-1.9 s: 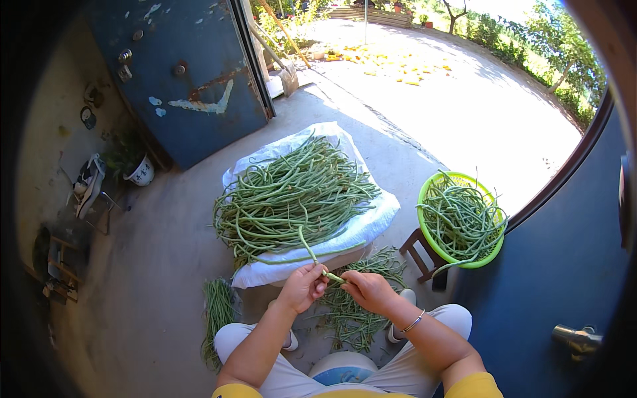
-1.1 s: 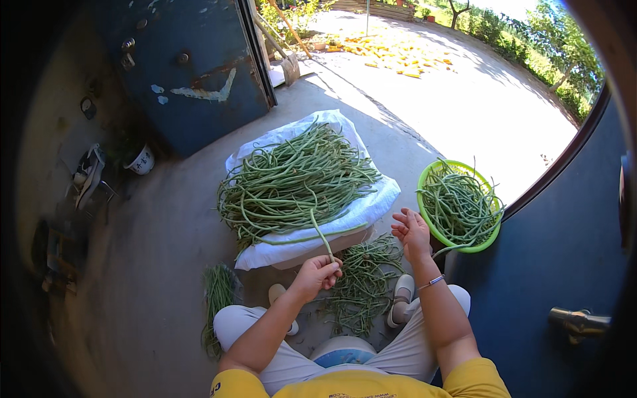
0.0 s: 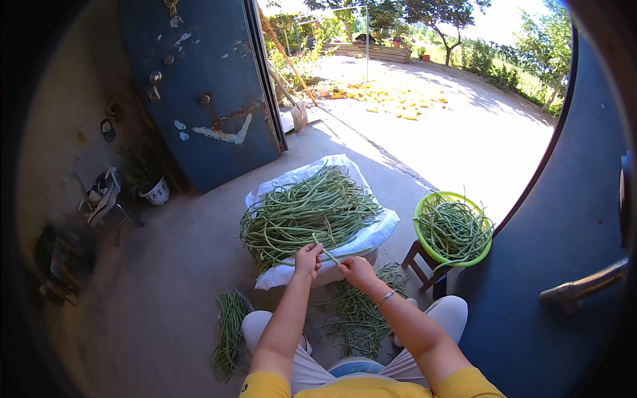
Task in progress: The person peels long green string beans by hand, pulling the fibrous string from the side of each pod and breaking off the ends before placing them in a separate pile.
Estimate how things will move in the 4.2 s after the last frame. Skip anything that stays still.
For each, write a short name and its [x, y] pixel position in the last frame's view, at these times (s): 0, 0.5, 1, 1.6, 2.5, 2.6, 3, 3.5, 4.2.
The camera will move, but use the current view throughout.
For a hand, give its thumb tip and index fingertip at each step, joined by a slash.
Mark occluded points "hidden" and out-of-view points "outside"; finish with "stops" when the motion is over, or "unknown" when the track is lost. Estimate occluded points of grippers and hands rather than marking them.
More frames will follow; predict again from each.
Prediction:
pale green string bean: [323, 250] [302, 235] [305, 241] [271, 239] [343, 292] [339, 297] [329, 301] [331, 291] [331, 270]
left hand: [321, 244]/[319, 246] [301, 229]/[299, 228] [302, 238]/[305, 236] [263, 228]/[266, 225] [342, 276]/[348, 276] [341, 279]/[348, 280] [321, 276]/[328, 275] [321, 275]/[326, 274] [325, 266]/[330, 263]
right hand: [340, 267]/[342, 268] [321, 251]/[326, 253] [318, 238]/[318, 236] [337, 218]/[336, 228] [365, 270]/[362, 283] [365, 276]/[364, 288] [369, 286]/[369, 282] [341, 314]/[341, 315] [370, 280]/[368, 285]

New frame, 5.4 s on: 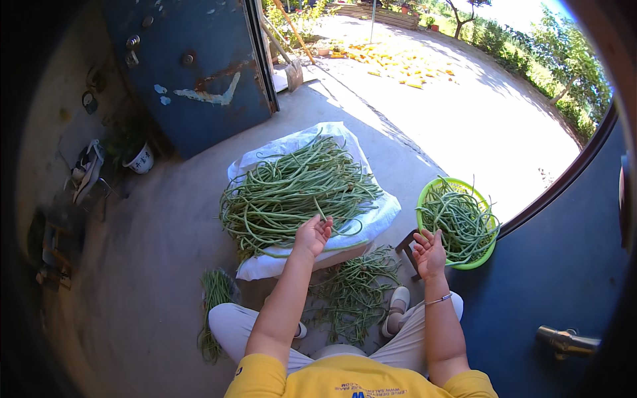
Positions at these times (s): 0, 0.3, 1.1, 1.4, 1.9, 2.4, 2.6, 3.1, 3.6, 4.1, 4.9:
thin curved string bean: [323, 218] [328, 265] [338, 310] [343, 306] [345, 306] [345, 325] [351, 325] [342, 319] [341, 309] [370, 277] [352, 292]
left hand: [318, 216]/[323, 216] [322, 249]/[329, 249] [336, 307]/[343, 311] [343, 307]/[346, 307] [349, 306]/[353, 308] [346, 302]/[349, 301] [335, 290]/[342, 291] [324, 283]/[333, 286] [317, 276]/[323, 277] [333, 295]/[333, 296] [334, 293]/[332, 297]
right hand: [435, 233]/[421, 234] [394, 255]/[386, 258] [362, 270]/[357, 275] [361, 271]/[359, 278] [364, 274]/[362, 276] [377, 270]/[373, 273] [393, 260]/[387, 262] [443, 231]/[434, 228] [343, 310]/[343, 314] [371, 281]/[364, 283] [362, 297]/[364, 292]

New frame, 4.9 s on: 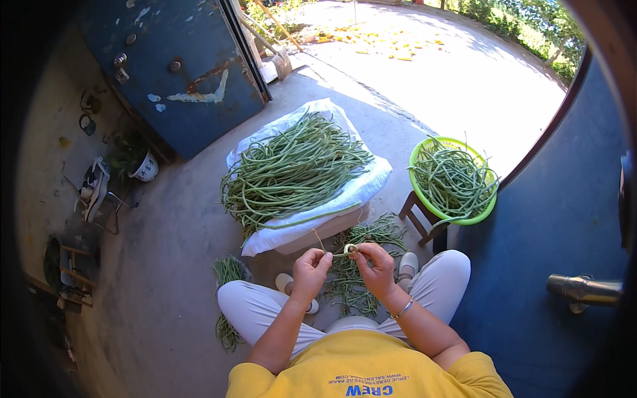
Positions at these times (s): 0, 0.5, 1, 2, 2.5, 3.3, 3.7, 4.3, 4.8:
thin curved string bean: [346, 252] [346, 254] [351, 253] [337, 252] [370, 244] hidden hidden hidden hidden
long slender string bean: [304, 222] [304, 222] [304, 222] [304, 222] [304, 222] [311, 238] [311, 239] [330, 246] [325, 248]
left hand: [329, 255]/[328, 259] [327, 253]/[327, 254] [336, 263]/[336, 262] [334, 248]/[334, 254] [322, 245]/[322, 248] [324, 238]/[329, 240] [299, 236]/[305, 234] [275, 242]/[280, 244] [271, 240]/[280, 238]
right hand: [356, 255]/[357, 249] [355, 253]/[354, 249] [354, 257]/[350, 262] [342, 271]/[340, 272] [377, 233]/[374, 234] [366, 234]/[359, 227] [397, 233]/[388, 233] [401, 231]/[399, 242] [396, 231]/[392, 239]

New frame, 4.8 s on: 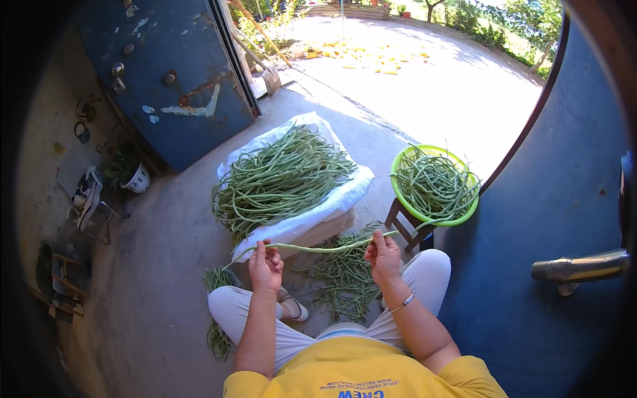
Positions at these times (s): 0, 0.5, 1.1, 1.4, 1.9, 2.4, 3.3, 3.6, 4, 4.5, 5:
long slender string bean: [311, 250] [301, 248] [308, 238] [308, 251] [329, 232] [337, 222] [368, 231] [368, 227] [381, 209] [389, 189] [379, 187]
left hand: [260, 242]/[268, 241] [319, 244]/[326, 249] [260, 238]/[266, 237] [255, 246]/[261, 243] [262, 244]/[266, 244] [266, 239]/[265, 246] [308, 283]/[312, 280] [302, 266]/[302, 266] [269, 255]/[269, 258] [279, 225]/[276, 219] [261, 191]/[258, 185]
right hand: [379, 232]/[375, 240] [359, 241]/[355, 249] [396, 225]/[389, 230] [395, 221]/[390, 219] [412, 214]/[410, 210] [417, 191]/[415, 193] [411, 189]/[408, 190] [427, 187]/[425, 191] [435, 186]/[432, 189] [409, 167]/[407, 170] [382, 169]/[378, 173]

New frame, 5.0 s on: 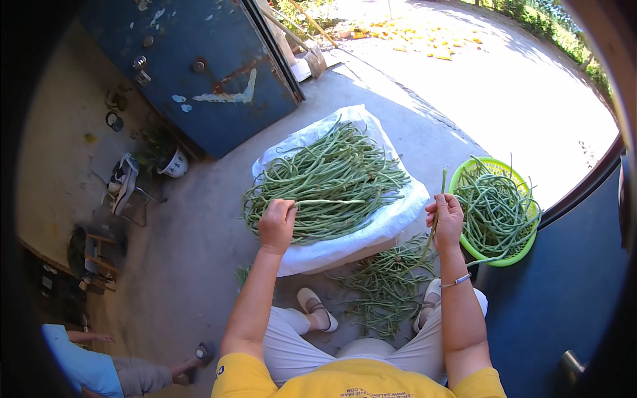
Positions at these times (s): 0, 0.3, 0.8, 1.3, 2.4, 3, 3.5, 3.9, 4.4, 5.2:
long slender string bean: [435, 223] [443, 218] [567, 200] hidden hidden hidden hidden hidden hidden hidden
thick light green string bean: [304, 202] [290, 173] [249, 204] [317, 239] [340, 274] [334, 277] [347, 295] [334, 282] [314, 286] [326, 284]
left hand: [295, 209]/[292, 203] [266, 196]/[262, 192] [252, 224]/[249, 220] [309, 259]/[304, 254] [327, 275]/[326, 268] [336, 276]/[337, 272] [361, 292]/[367, 293] [349, 294]/[349, 288] [327, 268]/[330, 264] [342, 273]/[347, 270]
right hand: [441, 195]/[436, 199] [449, 195]/[449, 197] [572, 201]/[570, 197] [479, 233]/[476, 224] [368, 289]/[369, 298] [385, 264]/[375, 273] [394, 246]/[382, 251] [379, 277]/[378, 283] [372, 289]/[369, 292] [374, 292]/[373, 293]

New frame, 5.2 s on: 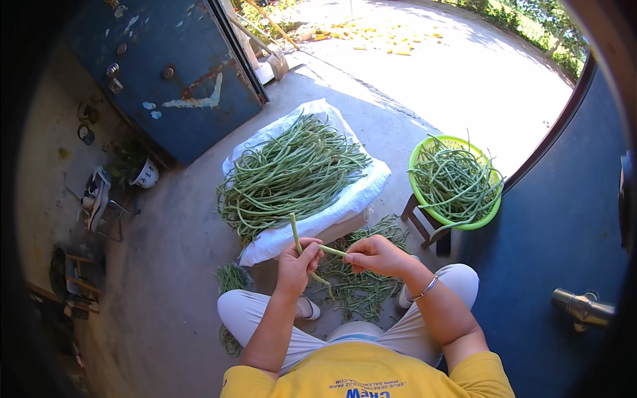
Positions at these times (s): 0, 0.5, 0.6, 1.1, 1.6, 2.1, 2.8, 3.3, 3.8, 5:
thick light green string bean: [302, 257] [315, 263] [317, 265] [329, 258] [341, 243] [357, 231] [380, 241] [402, 191] [480, 141] hidden
left hand: [315, 244]/[319, 242] [302, 240]/[320, 242] [307, 243]/[321, 247] [333, 254]/[337, 254] [324, 266]/[333, 262] [312, 279]/[325, 277] [330, 283]/[332, 285] [326, 268]/[321, 274] [298, 246]/[297, 244] [328, 225]/[323, 212]
right hand: [348, 259]/[347, 262] [358, 242]/[350, 239] [357, 241]/[350, 238] [339, 243]/[335, 244] [365, 209]/[357, 210] [408, 182]/[405, 186] [435, 186]/[432, 192] [442, 175]/[433, 181] [508, 136]/[504, 127] [362, 215]/[352, 208]

